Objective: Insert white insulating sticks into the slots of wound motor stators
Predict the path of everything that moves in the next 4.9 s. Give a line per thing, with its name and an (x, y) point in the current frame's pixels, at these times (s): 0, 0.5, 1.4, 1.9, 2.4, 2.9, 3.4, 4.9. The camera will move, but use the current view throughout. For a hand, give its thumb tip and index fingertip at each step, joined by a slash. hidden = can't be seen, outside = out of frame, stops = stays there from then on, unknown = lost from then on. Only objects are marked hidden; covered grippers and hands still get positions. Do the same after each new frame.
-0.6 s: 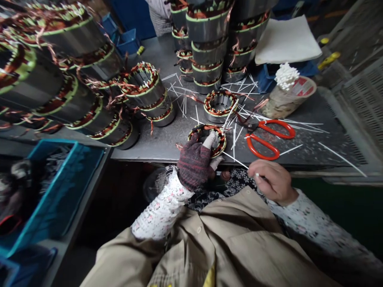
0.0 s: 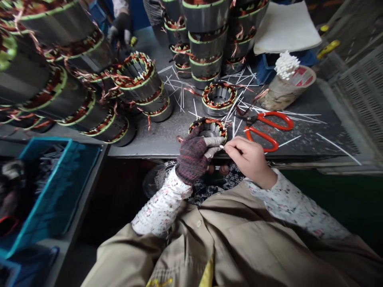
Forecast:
copper-wound motor stator: (208, 136) (207, 135) (212, 138) (217, 136) (209, 135) (211, 136) (209, 134) (214, 139)
white insulating stick: (222, 147) hidden hidden (217, 99) stops
white insulating stick: hidden hidden hidden hidden (280, 138) (232, 163) (224, 149) (218, 143)
left hand: (218, 146)/(224, 141) (218, 147)/(225, 141) (213, 153)/(218, 144) (214, 156)/(215, 154) (219, 151)/(217, 145) (219, 153)/(221, 133) (217, 146)/(223, 142) (223, 158)/(220, 148)
right hand: (226, 147)/(226, 155) (222, 150)/(231, 162) (221, 142)/(222, 145) (280, 92)/(281, 96) (269, 134)/(265, 135) (249, 174)/(242, 182) (228, 149)/(224, 156) (243, 138)/(248, 139)

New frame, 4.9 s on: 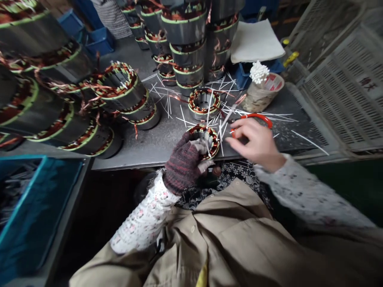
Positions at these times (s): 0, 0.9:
red-handled scissors: (247, 124) (239, 152)
right hand: (229, 140)/(234, 140) (230, 148)/(227, 139)

